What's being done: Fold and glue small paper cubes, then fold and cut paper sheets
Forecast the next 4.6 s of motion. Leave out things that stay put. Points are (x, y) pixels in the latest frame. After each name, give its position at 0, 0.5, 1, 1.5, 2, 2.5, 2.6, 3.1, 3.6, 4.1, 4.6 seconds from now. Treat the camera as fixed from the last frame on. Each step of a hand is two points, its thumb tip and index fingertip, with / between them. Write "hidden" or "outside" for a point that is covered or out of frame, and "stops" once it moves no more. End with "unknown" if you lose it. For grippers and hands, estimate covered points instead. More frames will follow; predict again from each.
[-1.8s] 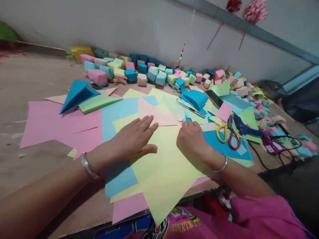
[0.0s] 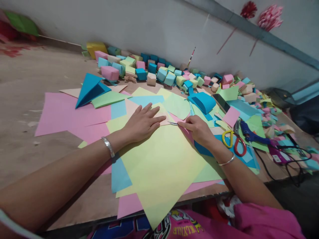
peach folded paper: (150, 114) (149, 115) (150, 115) (150, 115) (151, 116) (153, 116) (153, 117) (156, 117) stops
craft knife: (177, 124) (177, 126) (176, 125) (175, 127) (168, 128) (165, 127) (165, 128) (163, 130) (157, 132) (156, 133) (184, 135)
right hand: (184, 125)/(178, 123) (185, 127)/(179, 126) (183, 126)/(178, 126) (181, 128)/(177, 127) (176, 129)/(171, 127) (173, 130)/(168, 128) (173, 130)/(168, 128) (174, 132)/(170, 130) (167, 134)/(163, 132) (174, 133)/(164, 129) (199, 134)/(193, 134)

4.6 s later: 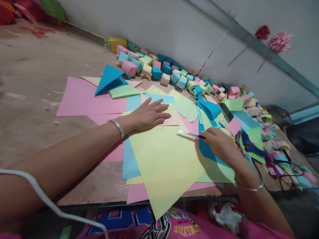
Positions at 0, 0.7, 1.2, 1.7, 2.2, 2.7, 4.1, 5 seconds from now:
peach folded paper: (167, 116) (170, 116) (169, 117) (166, 115) (168, 117) (167, 118) (175, 97) (166, 94)
craft knife: (192, 135) (175, 128) (162, 129) (156, 128) (141, 138) (200, 123) (227, 132) (227, 132)
peach paper strip: hidden hidden hidden hidden hidden hidden (218, 99) (216, 107)
left hand: (165, 120)/(171, 117) (162, 118)/(165, 115) (166, 116)/(171, 114) (164, 117)/(169, 115) (163, 117)/(169, 115) (165, 116)/(170, 113) (171, 108)/(164, 101) (161, 102)/(156, 95)
right hand: (206, 136)/(200, 136) (182, 131)/(177, 131) (168, 129)/(169, 134) (159, 127)/(168, 133) (146, 136)/(156, 142) (195, 125)/(191, 119) (184, 122)/(182, 122) (213, 108)/(217, 101)

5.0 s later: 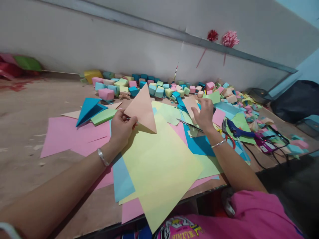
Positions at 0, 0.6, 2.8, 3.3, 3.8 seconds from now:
peach folded paper: (142, 110) (154, 124) (110, 99) (101, 97) (92, 94)
yellow paper sheet: (159, 166) (159, 166) (181, 120) (146, 189) (147, 178)
light blue paper sheet: (123, 179) (123, 179) (151, 133) (124, 194) (116, 184)
left hand: (139, 118)/(134, 113) (158, 132)/(150, 117) (108, 107)/(101, 102) unknown
right hand: (190, 108)/(193, 101) (156, 143)/(159, 118) (188, 112)/(191, 111) (161, 173)/(157, 180) (162, 161)/(159, 160)

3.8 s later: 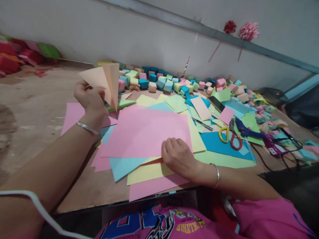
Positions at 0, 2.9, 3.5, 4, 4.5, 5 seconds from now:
peach folded paper: (105, 82) (149, 109) (165, 112) (167, 116) (163, 131) (164, 128)
craft knife: (203, 124) (184, 123) (184, 104) (189, 103) (171, 102) (185, 104)
light blue paper sheet: (125, 167) (123, 160) stops
left hand: (106, 93)/(95, 85) (145, 114)/(139, 101) (152, 117)/(150, 100) (152, 108)/(147, 95) (159, 130)/(160, 107) (159, 123)/(162, 118)
right hand: (167, 151)/(164, 150) (186, 129)/(190, 129) (175, 107)/(178, 110) (179, 113)/(182, 110) (169, 118)/(160, 107) (184, 108)/(180, 105)

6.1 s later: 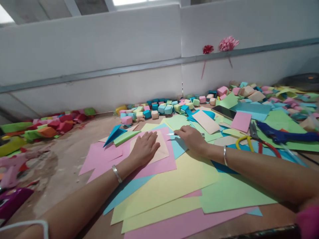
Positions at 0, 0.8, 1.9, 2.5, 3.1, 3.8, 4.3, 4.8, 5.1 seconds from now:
craft knife: (173, 134) (173, 142) (172, 141) (173, 143) (171, 155) (171, 157) (171, 156) (167, 159) (168, 160)
left hand: (158, 143)/(157, 135) (159, 143)/(159, 138) (159, 143)/(162, 138) (159, 142)/(160, 139) (166, 151)/(160, 139) (166, 151)/(161, 137) (167, 150)/(161, 138) (166, 149)/(162, 138) (160, 151)/(161, 150)
right hand: (181, 135)/(176, 134) (182, 140)/(176, 142) (180, 140)/(176, 141) (179, 141)/(174, 142) (179, 151)/(175, 156) (182, 158)/(177, 161) (180, 157)/(177, 163) (175, 161)/(176, 167) (176, 161)/(172, 163)

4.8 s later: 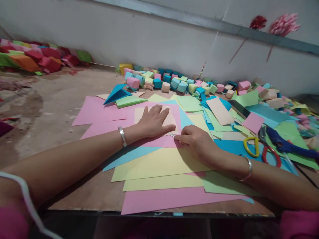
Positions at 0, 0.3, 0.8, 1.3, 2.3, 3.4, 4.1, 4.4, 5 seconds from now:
peach folded paper: (159, 122) (161, 122) (160, 122) (161, 122) (160, 121) (160, 119) (162, 114) (163, 113) (163, 111)
craft knife: (174, 135) (174, 137) (174, 136) (177, 134) hidden hidden (193, 145) (181, 133) (168, 131)
left hand: (173, 126)/(170, 113) (168, 126)/(168, 125) (171, 130)/(170, 127) (171, 123)/(171, 122) (172, 126)/(172, 124) (169, 126)/(174, 120) (163, 125)/(173, 117) (162, 127)/(171, 118) (163, 128)/(174, 117)
right hand: (183, 139)/(180, 145) (183, 140)/(177, 141) (182, 138)/(181, 143) (184, 137)/(180, 141) (174, 138)/(175, 144) (166, 135)/(166, 141) (162, 137)/(164, 142) (169, 131)/(169, 136) (172, 134)/(171, 138)

